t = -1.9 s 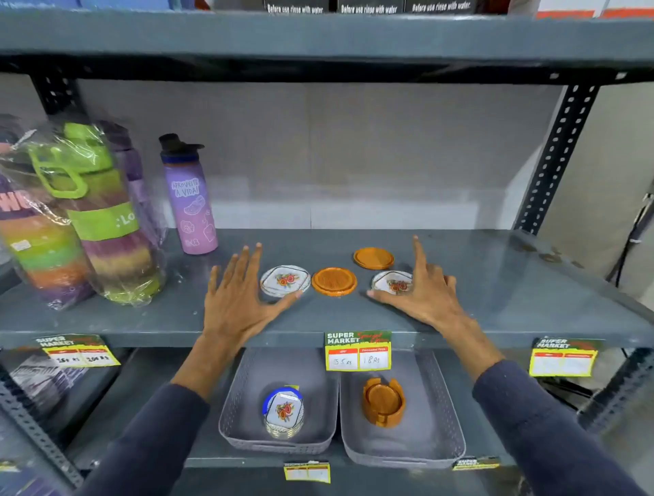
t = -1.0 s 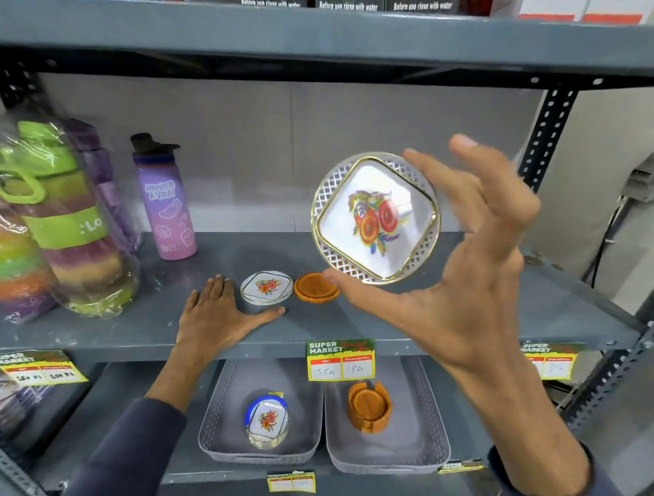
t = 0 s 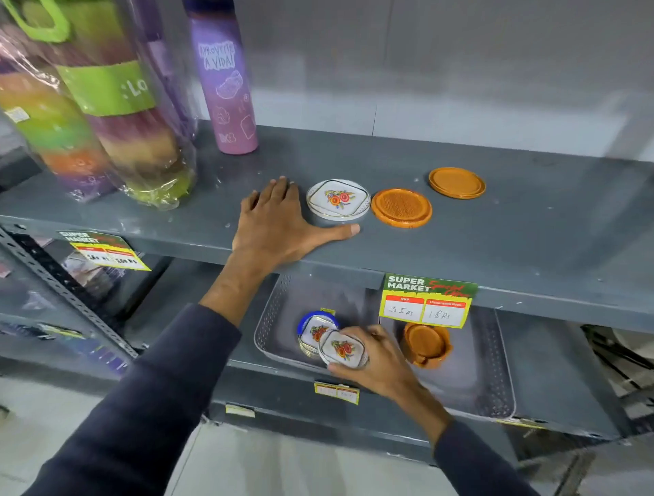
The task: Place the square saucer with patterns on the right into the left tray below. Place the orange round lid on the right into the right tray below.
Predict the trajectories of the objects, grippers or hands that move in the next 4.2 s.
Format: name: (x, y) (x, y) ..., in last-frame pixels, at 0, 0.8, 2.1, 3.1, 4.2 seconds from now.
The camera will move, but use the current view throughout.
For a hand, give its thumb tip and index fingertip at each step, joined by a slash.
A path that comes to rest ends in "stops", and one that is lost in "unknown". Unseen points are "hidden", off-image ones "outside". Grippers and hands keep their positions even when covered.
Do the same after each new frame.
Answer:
white floral patterned saucer: (343, 350) (316, 334) (316, 328) stops
orange round lid: (402, 208) (402, 208) (402, 208) (652, 168) (428, 339)
right hand: (326, 372)/(339, 336) (309, 355)/(312, 320) (368, 225)/(453, 158) unknown

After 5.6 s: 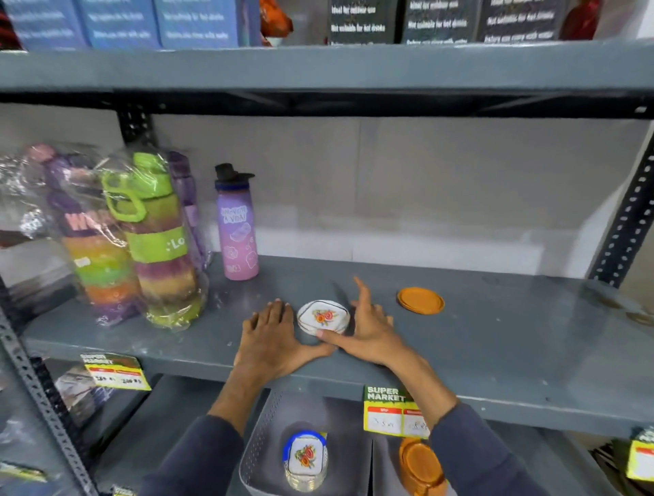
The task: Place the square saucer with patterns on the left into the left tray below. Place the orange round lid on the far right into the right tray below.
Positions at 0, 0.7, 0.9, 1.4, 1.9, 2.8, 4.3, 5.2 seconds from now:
white floral patterned saucer: (323, 317) (355, 254) (368, 249) (334, 459) (316, 473) (305, 455) (309, 450) (309, 450)
orange round lid: (420, 300) (420, 300) (420, 300) (420, 300) (420, 300) (420, 300) (417, 300) (454, 239)
right hand: (316, 332)/(350, 275) (322, 316)/(404, 202) (329, 327)/(433, 201) outside/(335, 410) outside/(314, 459) (302, 479)/(302, 444) (403, 309)/(433, 279) (476, 272)/(494, 237)

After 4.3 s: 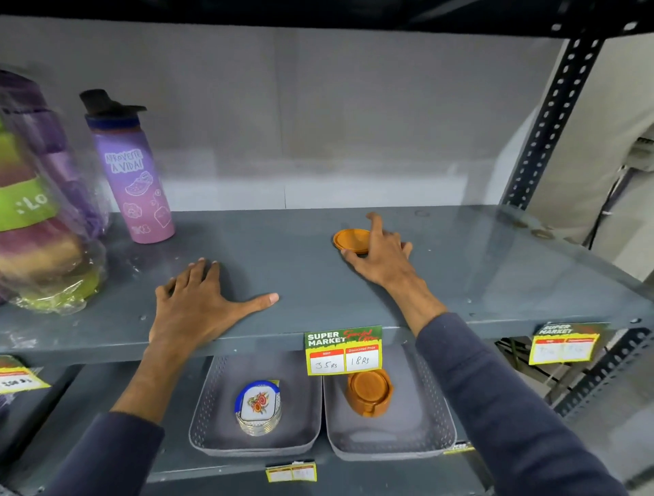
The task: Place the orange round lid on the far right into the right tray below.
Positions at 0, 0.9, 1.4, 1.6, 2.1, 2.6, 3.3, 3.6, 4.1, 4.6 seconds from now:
orange round lid: (355, 241) (390, 152) (426, 291) (444, 410) (386, 397) (372, 383) (365, 383) (360, 381) (359, 383) (361, 386)
right hand: (341, 252)/(369, 219) (409, 194)/(427, 156) (467, 290)/(394, 286) (468, 400)/(401, 401) (399, 387)/(384, 395) (382, 384)/(381, 389) (361, 407)/(363, 362) (374, 419)/(358, 360) (378, 372)/(375, 357) (369, 416)/(353, 361)

